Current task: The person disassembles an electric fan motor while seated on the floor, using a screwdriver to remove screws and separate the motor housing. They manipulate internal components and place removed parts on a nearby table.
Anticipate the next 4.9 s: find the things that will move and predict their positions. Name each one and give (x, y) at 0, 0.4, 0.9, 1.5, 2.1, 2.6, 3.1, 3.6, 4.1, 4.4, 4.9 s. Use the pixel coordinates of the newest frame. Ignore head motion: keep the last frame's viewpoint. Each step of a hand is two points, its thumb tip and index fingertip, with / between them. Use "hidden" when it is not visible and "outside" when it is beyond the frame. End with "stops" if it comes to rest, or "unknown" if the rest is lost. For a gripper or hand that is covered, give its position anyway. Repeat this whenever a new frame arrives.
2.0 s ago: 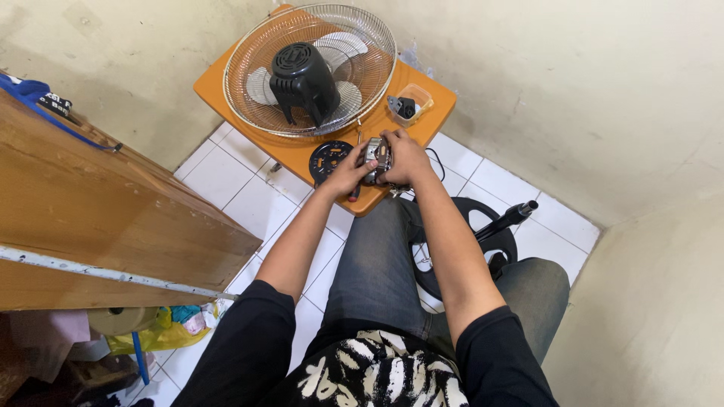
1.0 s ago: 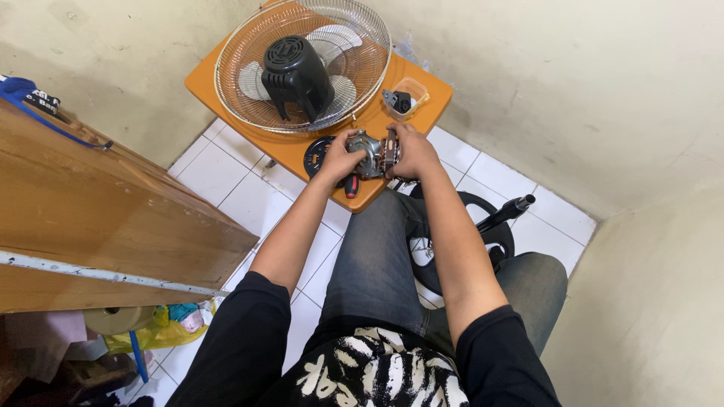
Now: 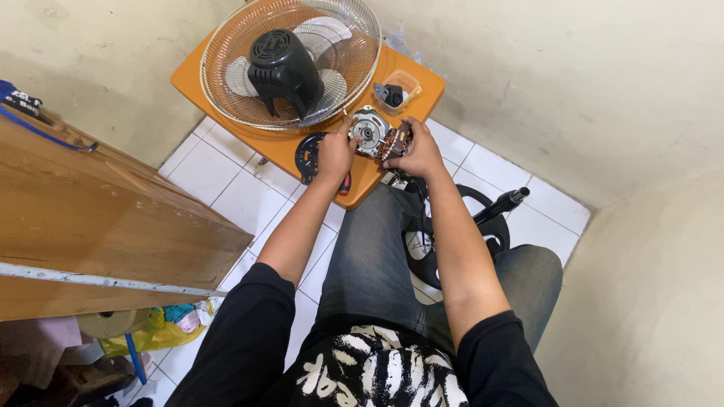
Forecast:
silver front motor housing cover: hidden hidden hidden hidden (389, 164) (376, 174) (377, 176) (375, 177) (370, 173) (368, 179) (368, 178)
stator with copper windings: (396, 144) (396, 144) (394, 149) (394, 150) (379, 162) (365, 168) (359, 172) (358, 175) (350, 175) stops
red and black handled screwdriver: (345, 183) (343, 169) (341, 152) (354, 154) (365, 162) (349, 173) (345, 179) (342, 179) (334, 180) stops
left hand: (359, 140)/(351, 120) (358, 143)/(341, 121) (347, 163)/(331, 147) (365, 163)/(360, 157) (384, 172)/(369, 165) (365, 180)/(352, 178) (360, 182)/(352, 183) (357, 183)/(351, 182) (346, 182)/(342, 183) (347, 182)/(343, 183) (354, 182)/(343, 183)
right hand: (386, 167)/(406, 118) (387, 167)/(410, 119) (386, 174)/(404, 122) (384, 174)/(405, 124) (375, 181)/(387, 138) (363, 202)/(371, 142) (365, 204)/(370, 147) (369, 205)/(368, 148) (361, 196)/(369, 146) (375, 165)/(372, 146) (389, 174)/(381, 162)

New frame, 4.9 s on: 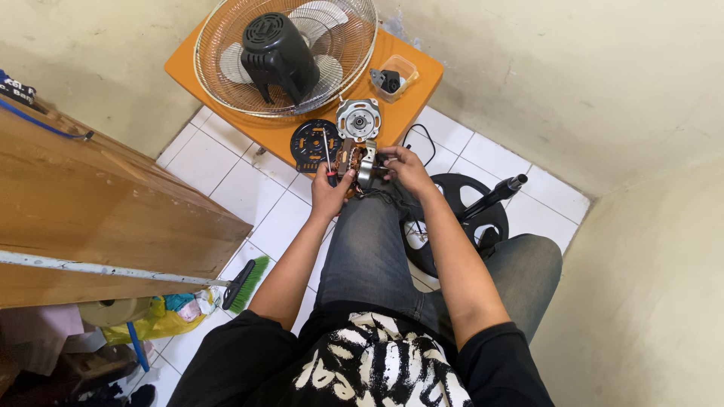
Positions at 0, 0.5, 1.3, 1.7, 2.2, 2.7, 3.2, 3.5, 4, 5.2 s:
silver front motor housing cover: (366, 167) (367, 167) (368, 167) (365, 167) (381, 168) (415, 136) (368, 115) (364, 118) (355, 119) (352, 114)
right hand: (388, 163)/(380, 151) (397, 171)/(388, 155) (378, 173)/(393, 163) (354, 197)/(364, 141) (366, 191)/(376, 144) (407, 137)/(432, 112) (372, 114)/(387, 96) (370, 114)/(388, 106) (377, 127)/(387, 121) (363, 187)/(373, 151)

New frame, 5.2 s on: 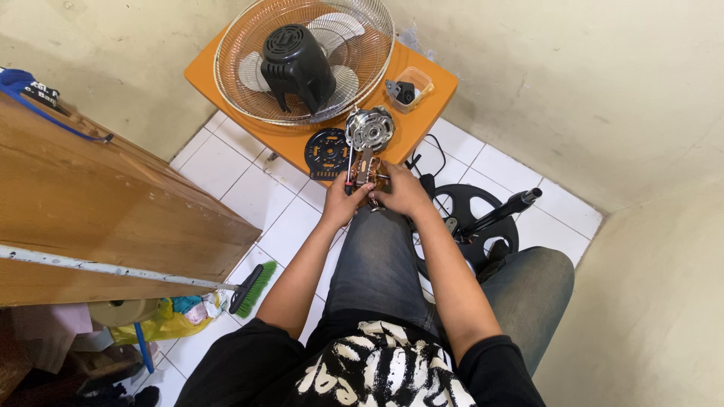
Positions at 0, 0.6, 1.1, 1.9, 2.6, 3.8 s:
stator with copper windings: (364, 168) (365, 169) (366, 172) (368, 169) (366, 164) (441, 178)
metal rotor with shaft: (379, 177) (396, 179) (425, 147) (390, 120) stops
red and black handled screwdriver: (348, 177) (351, 178) (354, 181) (354, 179) (352, 175) (402, 168)
left hand: (372, 186)/(362, 182) (372, 187)/(362, 180) (376, 189)/(365, 179) (375, 187)/(363, 186) (373, 184)/(362, 170) (410, 173)/(420, 170)
right hand: (373, 195)/(384, 160) (395, 193)/(404, 176) (432, 156)/(431, 152) (407, 134)/(402, 121) (413, 155)/(421, 146) (419, 242)/(434, 233)

